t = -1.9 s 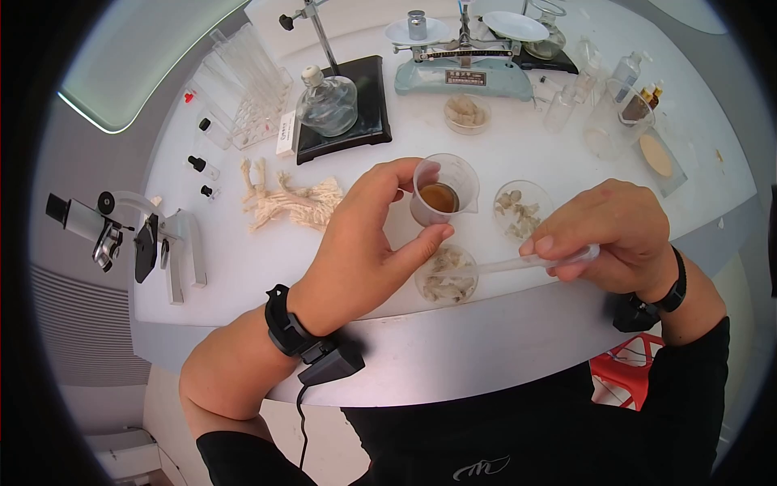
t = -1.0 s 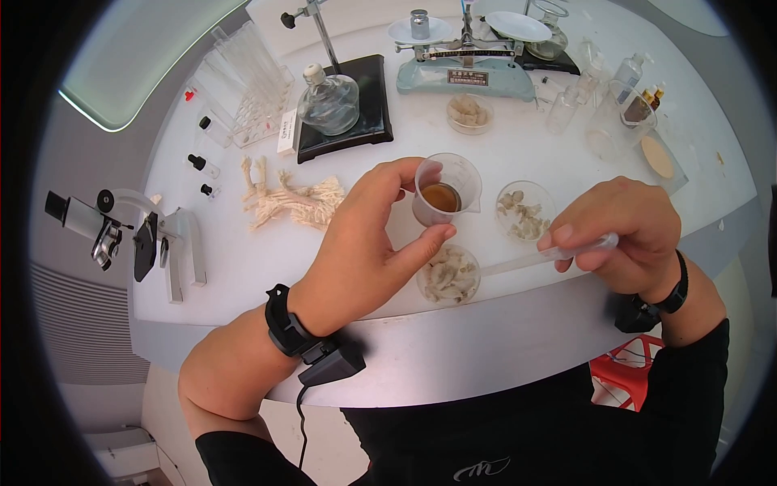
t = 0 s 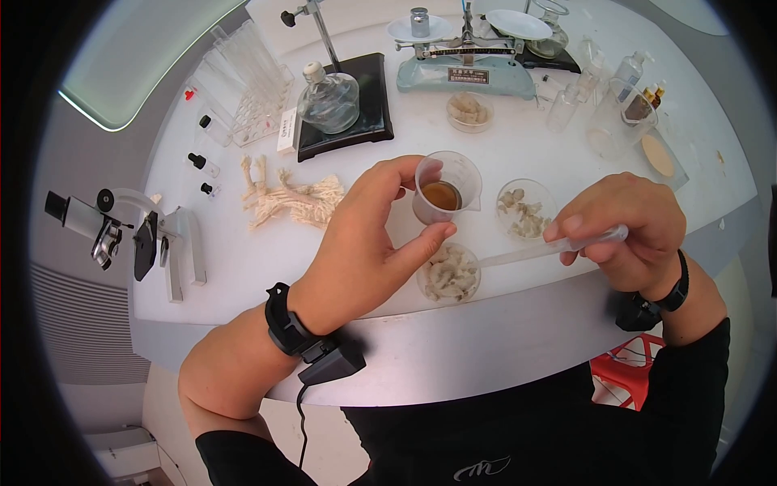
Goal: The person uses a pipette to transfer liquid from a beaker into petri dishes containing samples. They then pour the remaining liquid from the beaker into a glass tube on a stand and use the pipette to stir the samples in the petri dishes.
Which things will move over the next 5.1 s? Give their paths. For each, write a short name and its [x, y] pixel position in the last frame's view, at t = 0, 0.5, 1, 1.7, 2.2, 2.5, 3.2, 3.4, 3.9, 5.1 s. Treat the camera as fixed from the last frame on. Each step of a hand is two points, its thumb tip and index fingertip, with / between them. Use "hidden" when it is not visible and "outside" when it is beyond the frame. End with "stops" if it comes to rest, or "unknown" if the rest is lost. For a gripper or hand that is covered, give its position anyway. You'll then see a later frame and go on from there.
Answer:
clear plastic pipette: [551, 248] [536, 251] [520, 260] [525, 252] [527, 240] [523, 233] [522, 232] [523, 231] [524, 230] [551, 154]
right hand: [567, 255]/[563, 234] [557, 260]/[553, 236] [547, 270]/[542, 251] [548, 261]/[542, 241] [555, 228]/[542, 223] [550, 222]/[540, 215] [548, 220]/[541, 208] [549, 223]/[541, 208] [550, 223]/[543, 206] [624, 145]/[598, 131]

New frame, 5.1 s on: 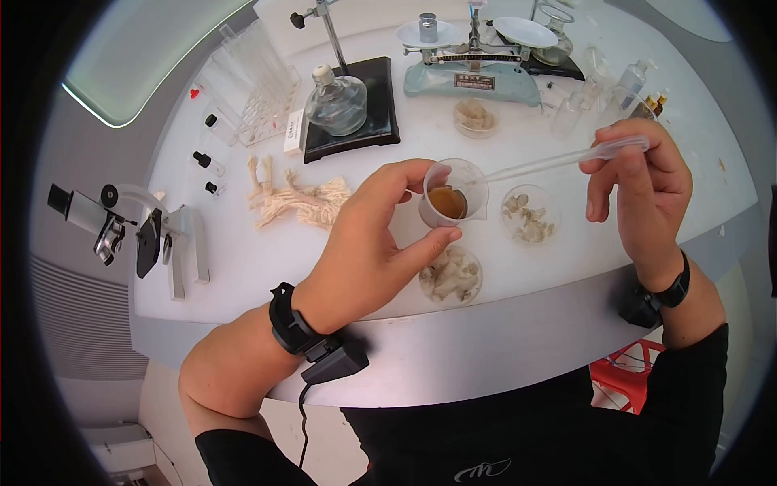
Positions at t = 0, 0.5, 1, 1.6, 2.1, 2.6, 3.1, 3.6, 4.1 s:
clear plastic pipette: [556, 162] [555, 164] [527, 227] [519, 225] [521, 230] [523, 230] [523, 228] [523, 227] [534, 218]
right hand: [627, 154]/[602, 140] [626, 155]/[599, 142] [561, 213]/[547, 203] [551, 209]/[546, 210] [543, 219]/[544, 215] [548, 221]/[543, 209] [547, 221]/[542, 205] [550, 220]/[542, 201] [580, 205]/[562, 184]

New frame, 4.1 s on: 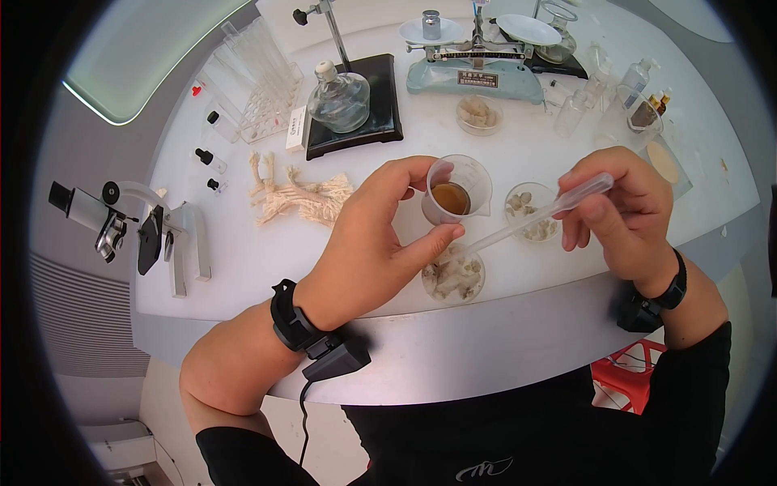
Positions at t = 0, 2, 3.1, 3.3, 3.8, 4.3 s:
clear plastic pipette: [538, 215] [545, 245] [552, 255] [552, 253] [551, 251] [574, 197]
right hand: [584, 202]/[566, 181] [572, 240]/[567, 231] [561, 259]/[568, 240] [562, 262]/[568, 238] [562, 261]/[564, 234] [633, 196]/[606, 165]

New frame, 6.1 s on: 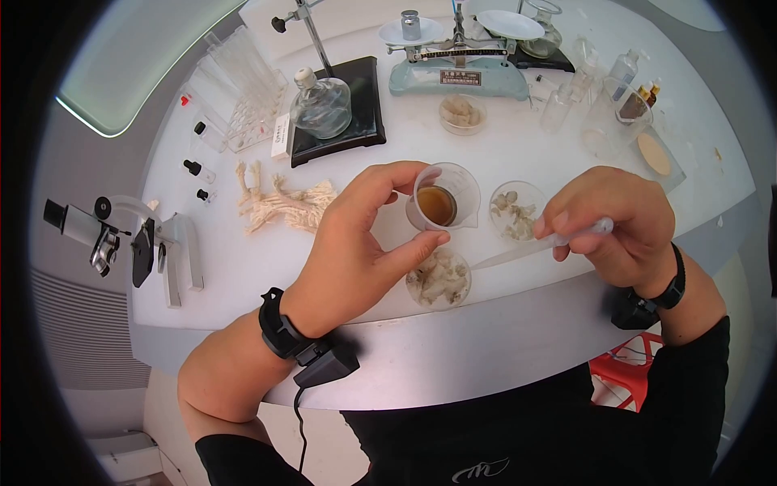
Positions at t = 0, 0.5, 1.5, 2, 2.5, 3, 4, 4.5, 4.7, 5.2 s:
clear plastic pipette: [540, 245] [534, 263] [536, 255] [537, 252] [544, 249] [540, 181] [542, 203] [566, 226] [552, 258] [537, 274]
right hand: [559, 241]/[557, 225] [551, 269]/[554, 260] [546, 269]/[544, 240] [551, 267]/[548, 233] [560, 265]/[550, 225] [602, 190]/[580, 150] [577, 202]/[571, 178] [639, 228]/[607, 187] [585, 264]/[576, 226] [552, 282]/[555, 255]

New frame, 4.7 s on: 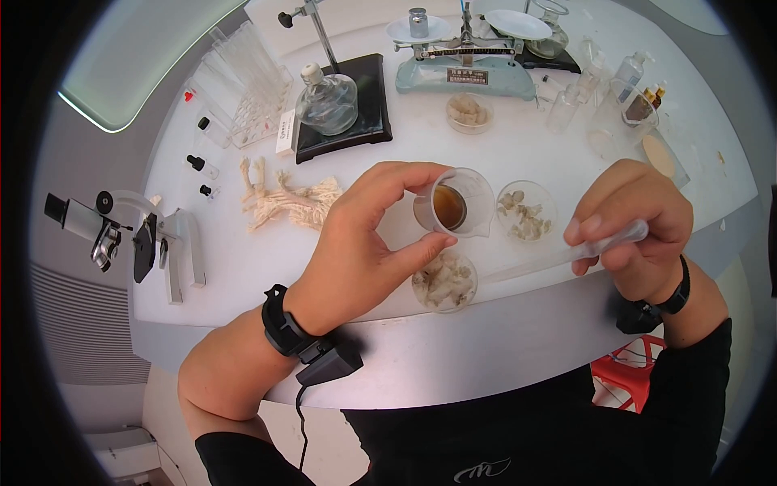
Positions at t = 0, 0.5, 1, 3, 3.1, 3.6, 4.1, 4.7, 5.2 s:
clear plastic pipette: [561, 258] [545, 274] [532, 281] [527, 290] [527, 290] [528, 289] [531, 290] [554, 269] [555, 192]
right hand: [594, 264]/[585, 227] [560, 282]/[563, 255] [549, 293]/[552, 273] [547, 309]/[547, 275] [547, 311]/[546, 276] [548, 312]/[547, 274] [547, 316]/[547, 271] [590, 290]/[578, 231] [610, 190]/[599, 162]

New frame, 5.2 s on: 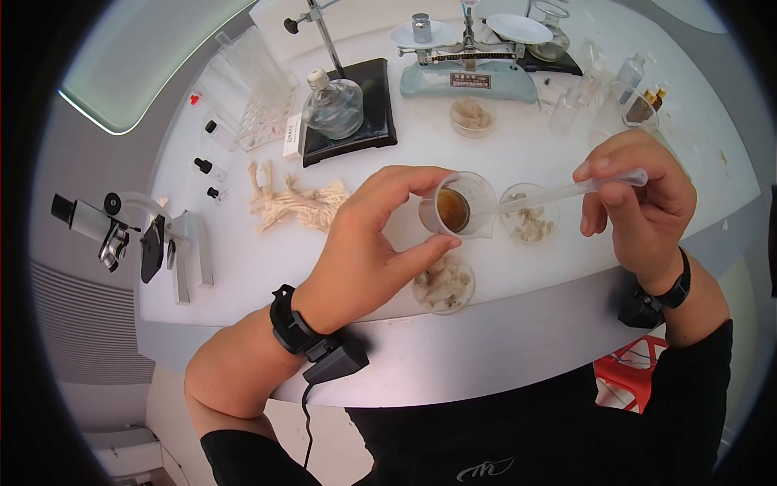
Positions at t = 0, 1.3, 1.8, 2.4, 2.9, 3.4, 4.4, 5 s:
small plastic beaker with brown liquid: [459, 204] [436, 182] [421, 164] [416, 165] [408, 160] [404, 164] [415, 172] [413, 172]
clear plastic pipette: [555, 194] [571, 166] [616, 151] [665, 115] [595, 169] [623, 297] hidden hidden
large clear glass beaker: [623, 113] [623, 113] [623, 113] [623, 113] [623, 113] [623, 113] [635, 60] outside
left hand: [442, 244]/[447, 181] [441, 224]/[426, 159] [430, 208]/[410, 144] [429, 207]/[405, 139] [422, 201]/[392, 131] [417, 201]/[399, 147] [423, 210]/[401, 153] [423, 212]/[400, 155]
right hand: [608, 192]/[597, 165] [622, 158]/[604, 139] [654, 115]/[628, 119] [692, 45]/[674, 56] [544, 207]/[539, 163] [649, 227]/[569, 256] [622, 70]/[645, 36] outside

